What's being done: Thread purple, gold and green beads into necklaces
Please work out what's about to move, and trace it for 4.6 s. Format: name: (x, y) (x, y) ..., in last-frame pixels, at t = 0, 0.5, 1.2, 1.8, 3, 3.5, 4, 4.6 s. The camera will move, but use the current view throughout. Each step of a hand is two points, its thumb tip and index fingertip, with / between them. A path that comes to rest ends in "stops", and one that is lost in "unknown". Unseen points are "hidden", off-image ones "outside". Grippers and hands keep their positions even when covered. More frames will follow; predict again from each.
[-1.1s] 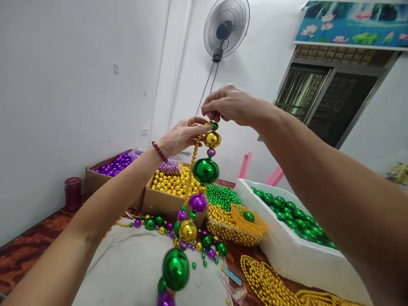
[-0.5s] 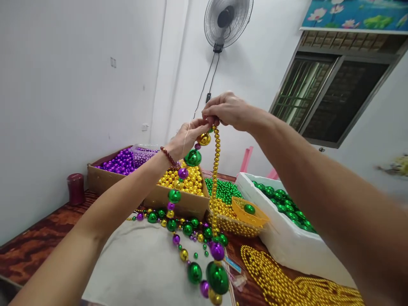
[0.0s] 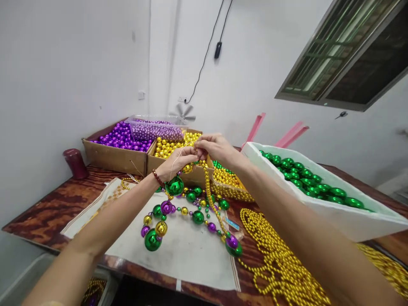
purple, gold and green bead necklace: (188, 202) (182, 222) (180, 228) (182, 233) (182, 230) (184, 233) stops
left hand: (203, 159)/(199, 159) (190, 190)/(187, 192) (192, 197)/(188, 197) (189, 204)/(185, 204) (185, 208)/(181, 210) (186, 205)/(181, 206) (185, 204)/(182, 202) (188, 204)/(184, 205)
right hand: (195, 145)/(196, 151) (191, 179)/(190, 181) (189, 216)/(183, 216) (185, 232)/(181, 236) (184, 208)/(183, 211) (185, 211)/(185, 217) (191, 203)/(190, 208) (186, 206)/(182, 204)

